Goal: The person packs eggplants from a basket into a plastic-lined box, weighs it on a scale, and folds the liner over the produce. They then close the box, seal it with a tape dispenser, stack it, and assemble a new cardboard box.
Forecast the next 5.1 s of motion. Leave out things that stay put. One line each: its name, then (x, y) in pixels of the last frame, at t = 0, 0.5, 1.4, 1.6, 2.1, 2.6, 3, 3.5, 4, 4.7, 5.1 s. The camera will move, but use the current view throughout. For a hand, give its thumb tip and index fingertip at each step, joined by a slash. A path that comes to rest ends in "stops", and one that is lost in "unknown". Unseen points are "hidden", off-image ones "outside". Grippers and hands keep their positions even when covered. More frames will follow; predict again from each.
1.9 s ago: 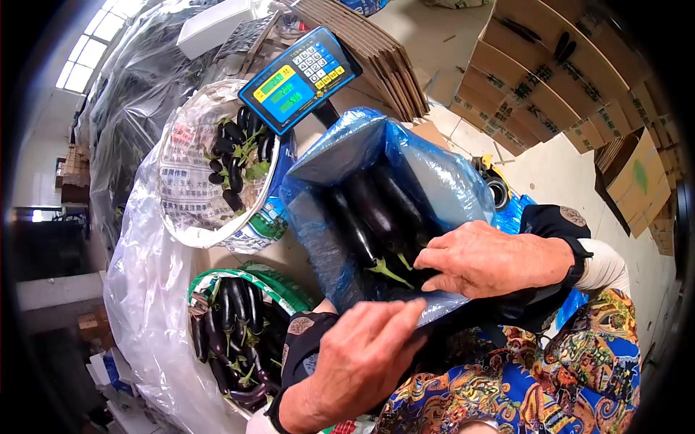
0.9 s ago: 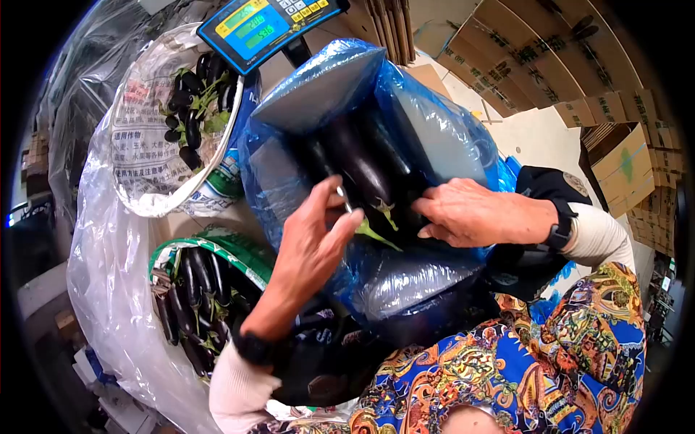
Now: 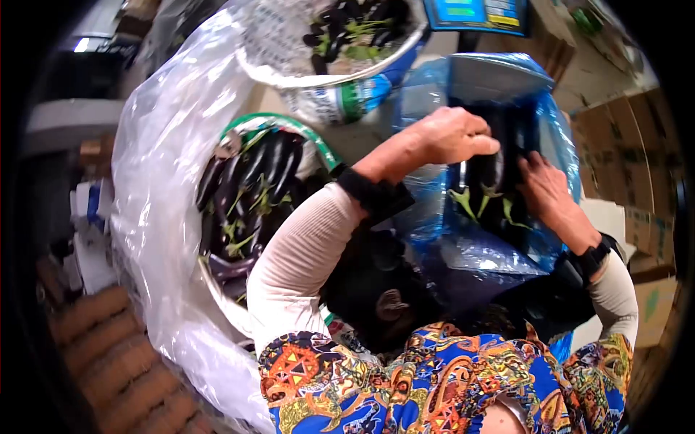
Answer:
cardboard box: (489, 174) (489, 174) (489, 174) (489, 174) (489, 174) (489, 174) (489, 174) (489, 174) (489, 174) (490, 164) (506, 160)
blue plastic liner bag: (489, 174) (489, 174) (489, 174) (489, 174) (489, 174) (489, 174) (489, 174) (489, 174) (489, 174) (499, 167) (480, 158)
eggplant with long curved stem: (523, 146) (528, 151) (547, 126) (547, 130) (593, 123) (592, 127) (591, 123) (316, 25) (299, 201) hidden hidden
dark purple eggplant: hidden hidden (289, 163) (296, 170) (507, 128) (509, 125) (516, 131) (525, 140) stops
left hand: (492, 148)/(484, 134) (332, 220)/(333, 216) (281, 177)/(282, 183) (272, 186)/(277, 198) (484, 138)/(478, 155) (506, 161)/(499, 140) (583, 126)/(588, 150) (367, 28)/(358, 26) (327, 218)/(323, 220) (438, 151)/(428, 127) (402, 58)/(394, 69)
right hand: (524, 187)/(521, 164) (517, 216)/(512, 211) (561, 143)/(555, 126) (552, 150)/(549, 132) (616, 148)/(615, 129) (616, 147)/(616, 129) (622, 195)/(628, 169) (559, 207)/(557, 179) (544, 220)/(544, 184) (519, 259)/(517, 248) (565, 208)/(563, 187)

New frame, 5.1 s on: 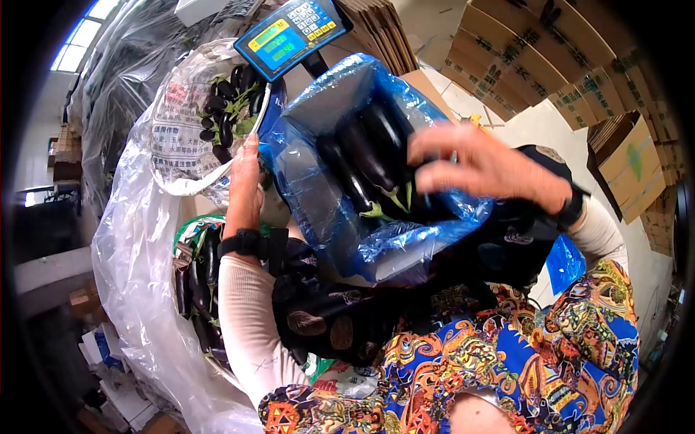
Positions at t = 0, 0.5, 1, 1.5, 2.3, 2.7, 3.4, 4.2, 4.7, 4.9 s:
cardboard box: (375, 168) (375, 168) (375, 168) (375, 168) (369, 131) (366, 136) stops
blue plastic liner bag: (375, 168) (379, 170) (400, 196) (396, 191) (390, 156) (388, 152) (382, 152) (377, 162) stops
left hand: (253, 135)/(259, 142) (271, 128)/(275, 123) (336, 195)/(326, 170) (301, 191)/(296, 190) (303, 160)/(304, 155) (294, 177)/(298, 175) (260, 171)/(280, 170) (316, 203)/(323, 198) (316, 202)/(321, 195) (310, 199)/(318, 192)
right hand: (423, 185)/(419, 162) (383, 67)/(376, 66) (440, 127)/(442, 112) (440, 137)/(438, 137) (439, 117)/(446, 114) (441, 55)/(446, 56) (464, 17)/(443, 42) (438, 107)/(453, 116) (441, 108)/(446, 111) (438, 102)/(442, 107)

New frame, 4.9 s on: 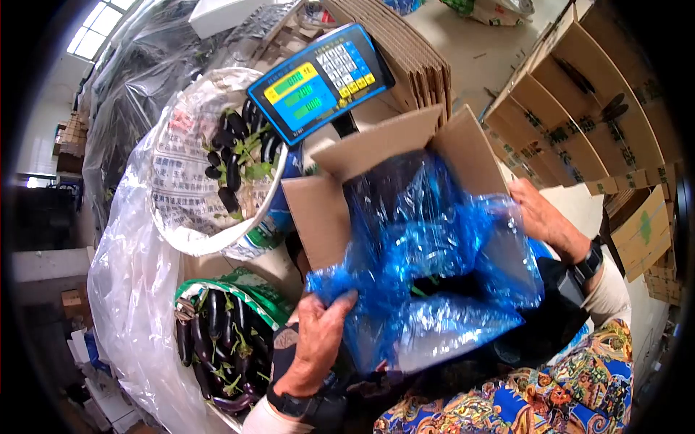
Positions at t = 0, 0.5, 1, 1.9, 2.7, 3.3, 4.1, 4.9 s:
blue plastic liner bag: (424, 258) (424, 272) (441, 273) (423, 242) (424, 255) (413, 224) (418, 214) (409, 223)
left hand: (352, 295)/(358, 284) (314, 281)/(311, 277) (425, 345)/(410, 300) (428, 282)/(435, 272) (368, 220)/(378, 208) (441, 267)/(443, 259) (450, 245)/(467, 229) (394, 263)/(396, 260)
right hand: (491, 202)/(488, 200) (488, 188)/(490, 162) (478, 253)/(465, 229) (439, 281)/(414, 255) (477, 288)/(448, 279) (417, 207)/(413, 203) (416, 252)/(413, 252) (450, 247)/(440, 242)

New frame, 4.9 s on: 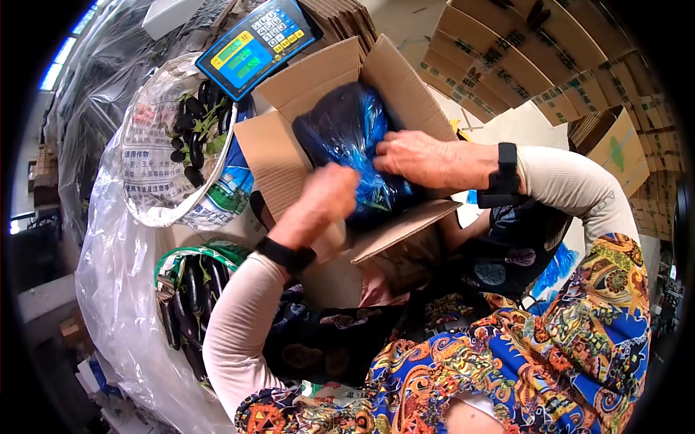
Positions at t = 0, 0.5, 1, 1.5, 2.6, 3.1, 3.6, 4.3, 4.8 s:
cardboard box: (347, 146) (347, 146) (347, 146) (357, 149) (354, 155) (343, 154) (341, 168) (355, 177) (362, 173)
blue plastic liner bag: (350, 150) (343, 143) (347, 142) (351, 148) (373, 144) (373, 144) (373, 144) hidden hidden
left hand: (345, 195)/(348, 193) (390, 199)/(392, 186) (394, 198)/(399, 179) (300, 93)/(291, 66) (372, 184)/(337, 116) (368, 186)/(338, 118) (270, 142)/(274, 127) (353, 152)/(331, 119) (361, 108)/(341, 79)
right hand: (397, 170)/(387, 167) (391, 166)/(380, 162) (394, 177)/(386, 171) (401, 183)/(395, 178) (397, 157)/(398, 136) (386, 134)/(405, 130) (356, 135)/(332, 77) (355, 119)/(332, 89) (373, 88)/(359, 65)

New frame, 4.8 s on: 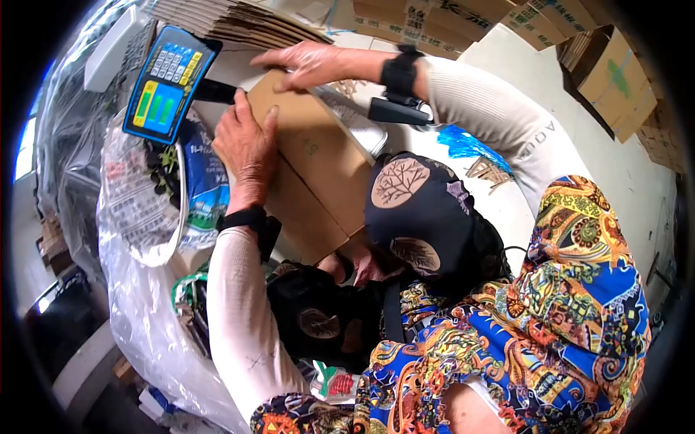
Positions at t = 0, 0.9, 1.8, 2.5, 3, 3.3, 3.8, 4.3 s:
cardboard box: (306, 168) (317, 171) (336, 165) (321, 171) stops
yellow tape dispenser: (390, 117) (424, 87) (233, 199) (242, 198) (243, 184) (278, 165) (310, 150) (312, 147)
left hand: (275, 109)/(244, 89) (260, 102)/(244, 95) (234, 101)/(224, 91) (209, 213)/(225, 200) (215, 211)/(226, 212) (223, 219)/(232, 222) (246, 201)/(250, 203) (258, 199)/(264, 202)
right hand: (279, 84)/(259, 63) (433, 90)/(433, 73) (300, 191)/(256, 150) (296, 200)/(251, 165) (293, 185)/(253, 152) (315, 172)/(270, 141) (328, 179)/(281, 144) (331, 176)/(283, 142)

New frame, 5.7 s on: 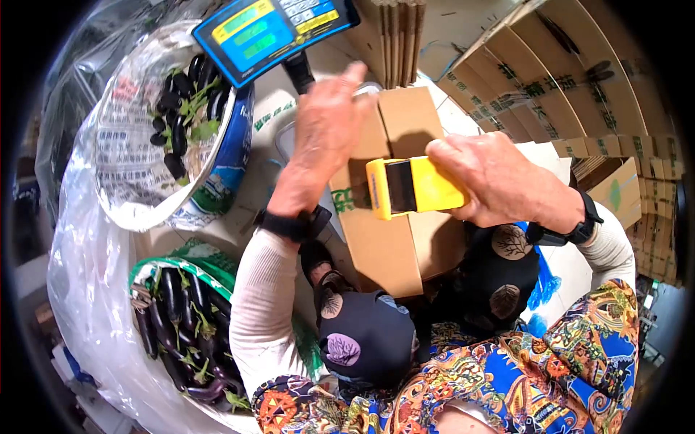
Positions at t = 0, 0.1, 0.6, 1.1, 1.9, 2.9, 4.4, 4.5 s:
cardboard box: (391, 195) (394, 192) (399, 223) (394, 225) (374, 210) (373, 200) (347, 180) (344, 182)
yellow tape dispenser: (415, 186) (414, 187) (417, 190) (405, 189) (438, 185) (471, 181) (465, 176) (465, 176)
left hand: (372, 99)/(360, 64) (402, 117)/(407, 74) (426, 141)/(449, 122) (425, 126)/(431, 115) (419, 119)/(422, 104) (334, 184)/(347, 183) (288, 151)/(295, 153) (290, 152)/(300, 156)
right hand: (453, 193)/(444, 162) (454, 191)/(445, 157) (461, 190)/(452, 161) (449, 188)/(440, 161) (472, 189)/(456, 156) (475, 199)/(477, 165) stops

